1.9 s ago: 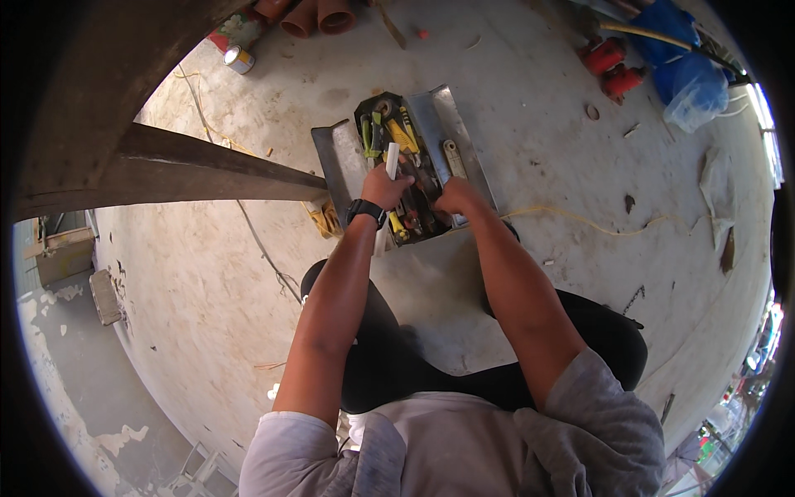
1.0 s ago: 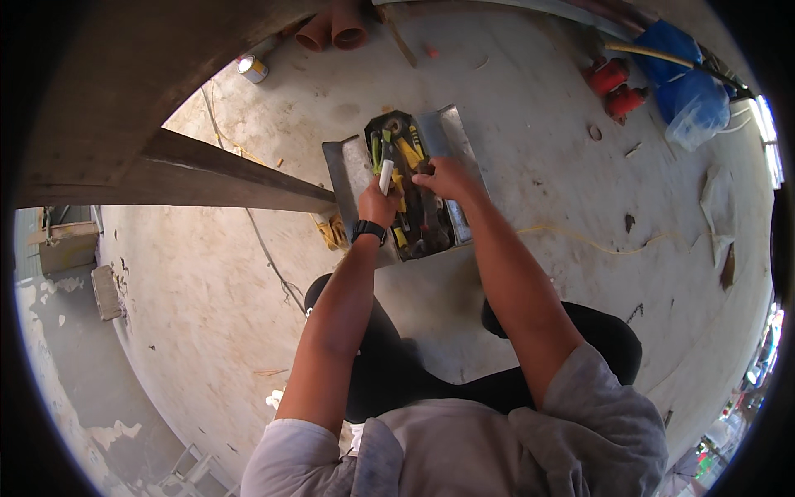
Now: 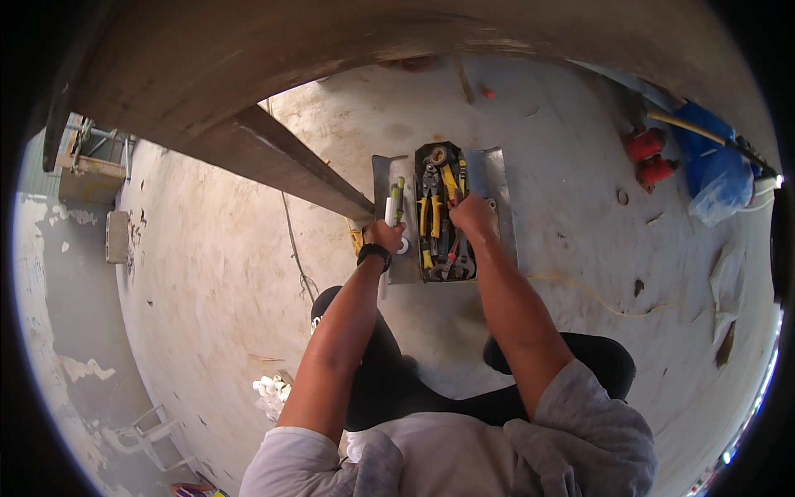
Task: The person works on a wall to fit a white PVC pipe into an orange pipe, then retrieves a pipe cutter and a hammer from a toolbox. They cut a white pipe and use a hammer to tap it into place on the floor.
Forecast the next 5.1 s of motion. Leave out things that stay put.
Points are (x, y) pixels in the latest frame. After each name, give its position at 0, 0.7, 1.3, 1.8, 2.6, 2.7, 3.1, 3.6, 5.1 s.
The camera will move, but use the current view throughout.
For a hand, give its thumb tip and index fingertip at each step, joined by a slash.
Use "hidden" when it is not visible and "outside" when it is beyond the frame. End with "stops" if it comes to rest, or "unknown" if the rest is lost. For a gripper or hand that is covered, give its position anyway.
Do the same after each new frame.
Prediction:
white PVC pipe: (388, 240) (403, 238) (420, 243) (414, 221) (433, 236) (430, 236) (434, 236) (448, 240) (438, 240)
yellow and black wire stripper: (430, 205) (430, 213) (504, 193) (501, 234) stops
yellow utility knife: (448, 181) (448, 181) (448, 181) (448, 181) (457, 178) (457, 177) (487, 168) (487, 198) (473, 202)
left hand: (406, 225)/(391, 231) (411, 231)/(405, 229) (431, 223)/(428, 232) (436, 212)/(425, 218) (455, 222)/(439, 219) (451, 224)/(438, 223) (452, 226)/(438, 226) (470, 229)/(448, 221) (456, 226)/(437, 217)
right hand: (455, 207)/(465, 208) (424, 207)/(440, 196) (508, 179)/(508, 194) (505, 223)/(517, 220) (445, 175)/(459, 150) (449, 173)/(459, 152) (485, 159)/(487, 156) (481, 181)/(486, 169) (464, 184)/(456, 179)

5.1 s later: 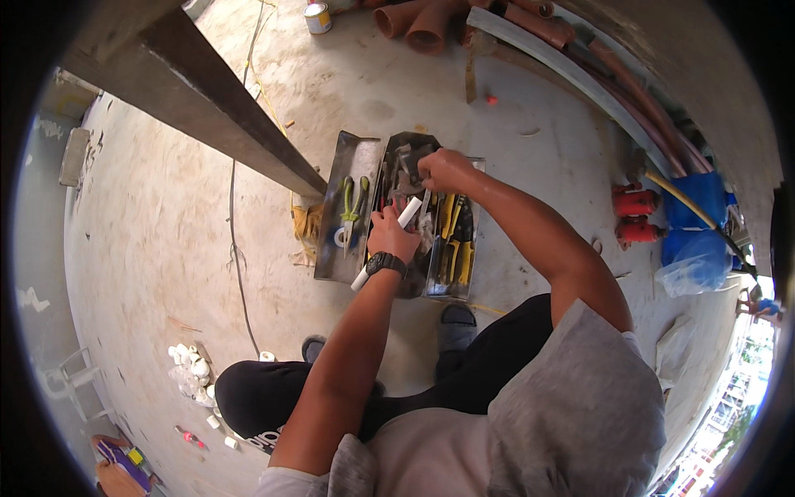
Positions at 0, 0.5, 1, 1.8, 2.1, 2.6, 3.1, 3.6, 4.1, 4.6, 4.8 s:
white PVC pipe: (388, 242) (388, 241) (396, 240) (371, 204) (373, 204) (385, 218) (403, 232) (400, 232) (395, 230) (387, 225) (382, 224)
left hand: (412, 232)/(393, 216) (415, 233)/(395, 216) (422, 234)/(404, 213) (376, 174)/(381, 166) (376, 173)/(388, 166) (403, 195)/(407, 197) (434, 217)/(411, 215) (439, 225)/(415, 219) (419, 218)/(407, 215) stops
right hand: (433, 188)/(425, 180) (437, 208)/(437, 206) (436, 157)/(437, 159) (427, 128)/(422, 134) (420, 138)/(414, 138) (434, 153)/(446, 158) (436, 180)/(439, 177) (427, 169)/(444, 177) (428, 171)/(441, 178) (452, 135)/(447, 131) (457, 215)/(450, 212)

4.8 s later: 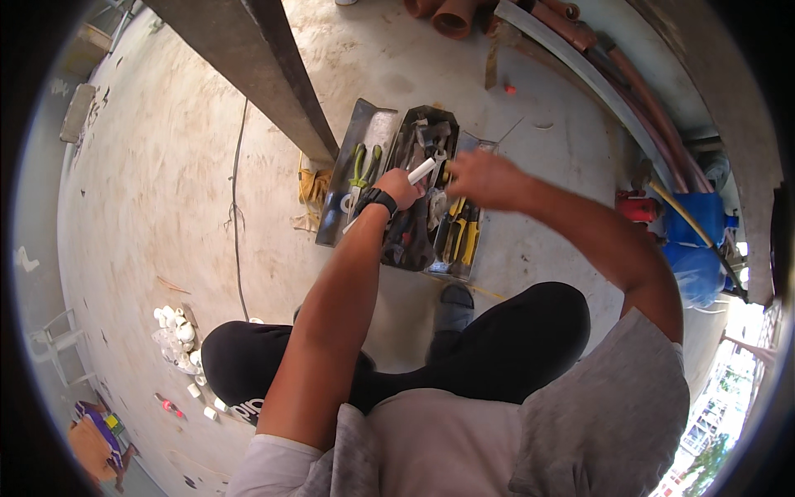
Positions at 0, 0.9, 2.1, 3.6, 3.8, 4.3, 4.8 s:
white PVC pipe: (390, 195) (394, 181) (400, 192) (346, 199) (362, 198) (377, 207) (374, 188)
green-handled pliers: (361, 178) (361, 178) (361, 178) (366, 168) (398, 165) (413, 170) hidden
yellow and black wire stripper: (465, 227) (465, 227) (465, 227) (468, 224) (477, 215) (451, 205) (426, 203)
yellow utility knife: (461, 187) (461, 187) (461, 187) (461, 175) (473, 165) (444, 145) (405, 136)
left hand: (422, 192)/(416, 187) (426, 180)/(410, 179) (429, 183)/(418, 181) (372, 188)/(358, 184) (394, 190)/(377, 187) (411, 200)/(391, 198) (406, 179)/(388, 175)
right hand: (469, 192)/(462, 189) (439, 259)/(437, 253) (449, 257)/(433, 246) (459, 184)/(475, 179) (468, 171)/(470, 170) (438, 157)/(439, 158) (434, 159)/(451, 146)

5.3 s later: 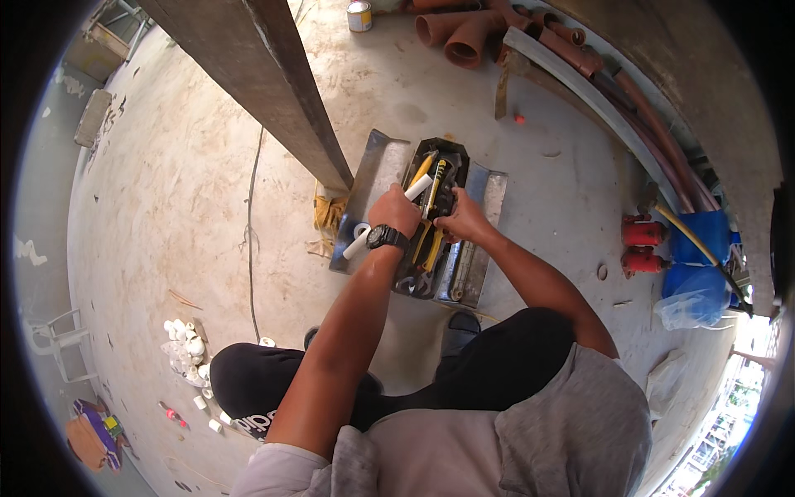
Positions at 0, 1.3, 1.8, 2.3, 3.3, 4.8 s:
white PVC pipe: (389, 216) (379, 240) (352, 227) (370, 216) (358, 223) (381, 219)
white and blue tape roll: (361, 231) (361, 231) (377, 214) (394, 198) (442, 166) hidden
flat beige tool: (462, 270) (476, 244) (456, 193) (456, 190) (459, 191) hidden
left hand: (415, 204)/(401, 200) (392, 230)/(383, 232) (368, 214)/(356, 214) (406, 206)/(383, 204) (383, 199)/(359, 192) (411, 208)/(393, 212)
right hand: (437, 221)/(453, 190) (471, 233)/(479, 225) (454, 189)/(468, 184) (447, 188)/(463, 182) (452, 196)/(460, 193) (429, 253)/(429, 230)

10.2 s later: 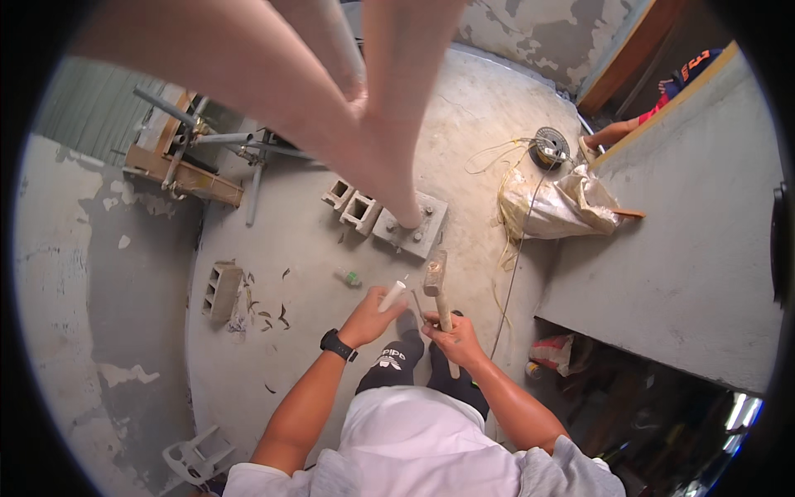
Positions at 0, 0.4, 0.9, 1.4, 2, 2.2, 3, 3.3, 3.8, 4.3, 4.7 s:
white PVC pipe: (383, 307) (398, 269) (416, 242) (412, 247) (413, 247) (407, 252) stops
long metal nail: (417, 306) (463, 258) (450, 230) (444, 232) (438, 235) (436, 235) (427, 239) stops
wooden-handled hammer: (443, 311) (471, 271) (457, 230) (447, 232) (445, 229) (441, 228) stops
left hand: (399, 299)/(393, 291) (418, 274)/(420, 269) (427, 247)/(432, 243) (425, 246)/(429, 240) stops
right hand: (424, 326)/(425, 316) (456, 270)/(459, 268) (446, 235)/(448, 234) (439, 238)/(441, 237) (439, 237)/(440, 235) (434, 235)/(435, 234) (430, 238)/(430, 236) (430, 238)/(431, 236) (431, 238)/(433, 238) stops

